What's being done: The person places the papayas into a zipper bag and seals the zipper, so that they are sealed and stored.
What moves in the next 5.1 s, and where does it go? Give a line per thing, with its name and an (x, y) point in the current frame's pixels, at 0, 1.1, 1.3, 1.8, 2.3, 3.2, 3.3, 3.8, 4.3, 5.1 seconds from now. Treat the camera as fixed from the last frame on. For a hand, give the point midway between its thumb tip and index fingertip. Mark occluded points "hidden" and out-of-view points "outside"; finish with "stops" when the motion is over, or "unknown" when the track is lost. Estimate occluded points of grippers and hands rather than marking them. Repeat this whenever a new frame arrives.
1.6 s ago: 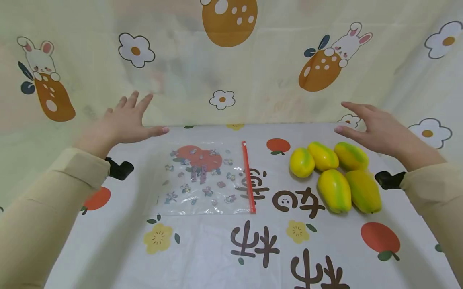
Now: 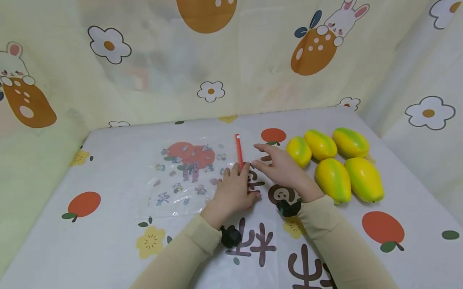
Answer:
clear zipper bag with red zip: (195, 174) (192, 173) (195, 172) (197, 166) (194, 161) stops
left hand: (261, 177) (247, 178) (249, 181) (238, 171) (230, 167) (232, 175) (231, 173) (231, 172) (228, 170) (230, 174)
right hand: (261, 154) (249, 160) (247, 159) (248, 155) (248, 156) (247, 156) (247, 156) (246, 158) (294, 139) (364, 132)

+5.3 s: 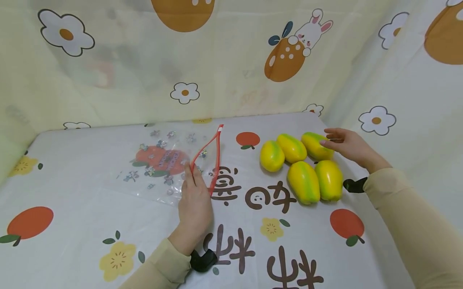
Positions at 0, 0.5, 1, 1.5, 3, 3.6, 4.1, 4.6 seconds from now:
yellow-green papaya: (317, 146) (318, 146) (317, 146) (324, 142) (225, 155) (219, 158) (207, 153) (199, 152)
right hand: (326, 137) (323, 143) (325, 143) (332, 137) (239, 150) (233, 151) (228, 143) (234, 141)

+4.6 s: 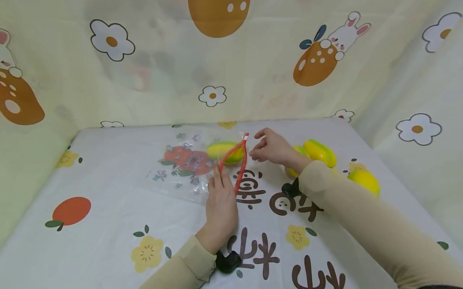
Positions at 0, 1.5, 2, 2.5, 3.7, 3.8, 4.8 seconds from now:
yellow-green papaya: (365, 183) (365, 192) (383, 187) hidden (248, 174) (246, 175) (221, 169)
right hand: (260, 145) (368, 172) (392, 170) unknown

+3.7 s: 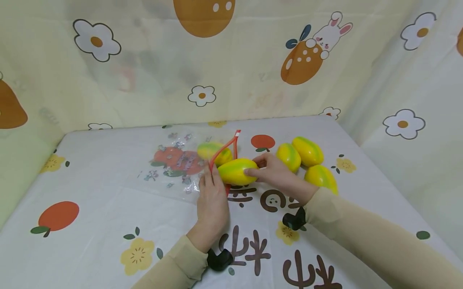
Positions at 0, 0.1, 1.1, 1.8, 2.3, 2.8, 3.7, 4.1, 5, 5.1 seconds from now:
yellow-green papaya: (238, 172) (236, 173) (213, 168) (203, 166) stops
yellow-green papaya: (322, 180) (322, 180) (322, 180) (322, 180) (322, 180) (322, 180) (328, 188) (341, 168) (255, 152) (252, 153)
right hand: (256, 166) (254, 167) (236, 167) (269, 161) (337, 148) (339, 160) (331, 168) (351, 155) (272, 147) (269, 147)

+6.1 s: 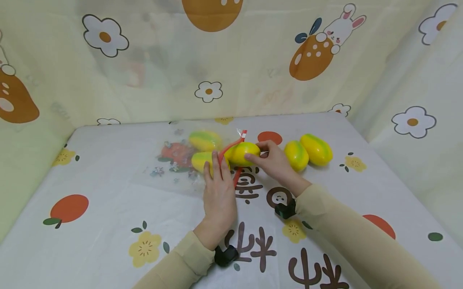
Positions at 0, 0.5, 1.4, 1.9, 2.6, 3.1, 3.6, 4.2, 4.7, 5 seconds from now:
yellow-green papaya: (242, 154) (237, 154) (225, 151) stops
yellow-green papaya: (317, 150) (317, 150) (317, 150) (317, 150) (316, 150) (317, 150) (304, 145) (284, 138) (267, 155) (267, 160)
right hand: (259, 149) (253, 151) (292, 144) (338, 130) (328, 140) (326, 145) unknown

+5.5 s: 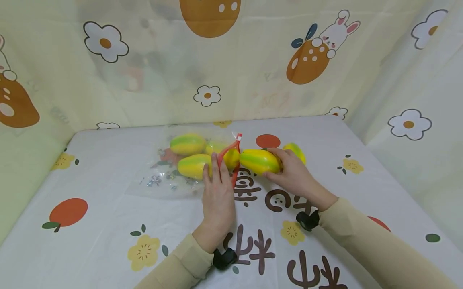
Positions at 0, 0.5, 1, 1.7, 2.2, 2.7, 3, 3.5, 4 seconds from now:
yellow-green papaya: (260, 161) (250, 161) (235, 163) (218, 168) stops
right hand: (272, 161) (263, 159) (249, 160) (255, 163) (300, 148) (319, 140) (309, 140) (295, 148) (299, 157)

